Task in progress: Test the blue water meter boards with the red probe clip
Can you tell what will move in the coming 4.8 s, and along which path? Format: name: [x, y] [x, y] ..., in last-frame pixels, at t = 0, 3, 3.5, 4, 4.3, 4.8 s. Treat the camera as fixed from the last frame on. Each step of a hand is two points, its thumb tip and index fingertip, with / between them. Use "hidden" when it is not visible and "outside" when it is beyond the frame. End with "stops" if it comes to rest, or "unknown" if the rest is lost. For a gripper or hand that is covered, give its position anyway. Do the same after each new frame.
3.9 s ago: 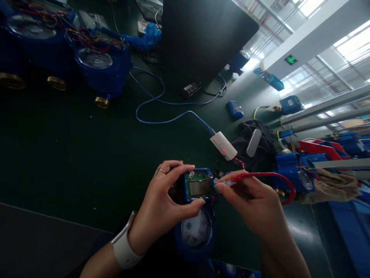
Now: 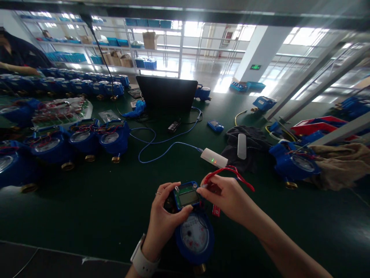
blue water meter: [194, 225] hidden [35, 189] stops
blue water meter: hidden hidden hidden [232, 244] [188, 229] [192, 227]
red probe clip with cable: [208, 181] [299, 251] stops

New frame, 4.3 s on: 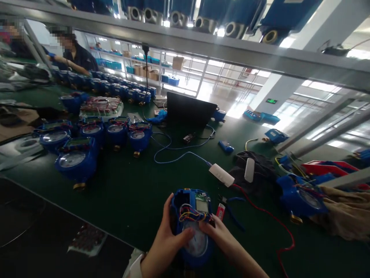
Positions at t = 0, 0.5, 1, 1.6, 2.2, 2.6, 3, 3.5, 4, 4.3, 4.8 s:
blue-handled cutting pliers: [231, 206] [231, 206] [231, 206] [231, 206] [231, 206] [231, 206] [231, 206] [229, 214] [219, 227] [222, 227] [220, 220]
left hand: [193, 225]/[173, 194] [180, 211]/[177, 193] [177, 199]/[180, 206] [173, 202]/[173, 201] [184, 208]/[183, 214] [182, 205]/[179, 218] [184, 224]/[177, 225] [183, 213]/[181, 212] [192, 223]/[185, 205] [193, 227]/[195, 211] [192, 226]/[194, 211]
right hand: [201, 222]/[191, 213] [206, 212]/[204, 190] [207, 212]/[208, 190] [205, 212]/[206, 189] [221, 223]/[219, 193] [261, 231]/[266, 218] [236, 226]/[231, 197] [237, 223]/[219, 215] [230, 236]/[217, 229] [232, 234]/[223, 227] [229, 226]/[223, 220]

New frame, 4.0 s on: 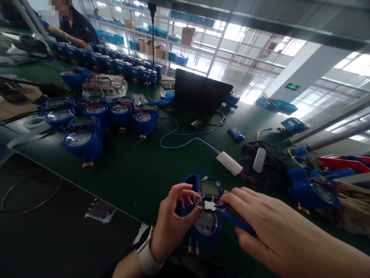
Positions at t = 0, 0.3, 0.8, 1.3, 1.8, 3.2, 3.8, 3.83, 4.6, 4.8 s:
red probe clip with cable: [302, 262] [302, 262] [302, 262] [302, 262] hidden [244, 191] [239, 194] [239, 195] [237, 193] [237, 193]
blue-handled cutting pliers: [227, 212] [231, 213] [230, 207] [226, 207] [251, 209] [248, 231] stops
left hand: [198, 207]/[192, 190] [199, 210]/[203, 196] [199, 209]/[203, 196] [199, 208]/[201, 194] [183, 191]/[183, 178] [203, 200]/[202, 176] stops
right hand: [239, 223]/[225, 214] [243, 221]/[232, 213] [239, 213]/[232, 207] [232, 209]/[228, 206] [248, 217]/[249, 204] [242, 189]/[238, 186] [226, 195]/[225, 191] [226, 195]/[225, 191] [223, 194]/[223, 192] [223, 193]/[224, 191]

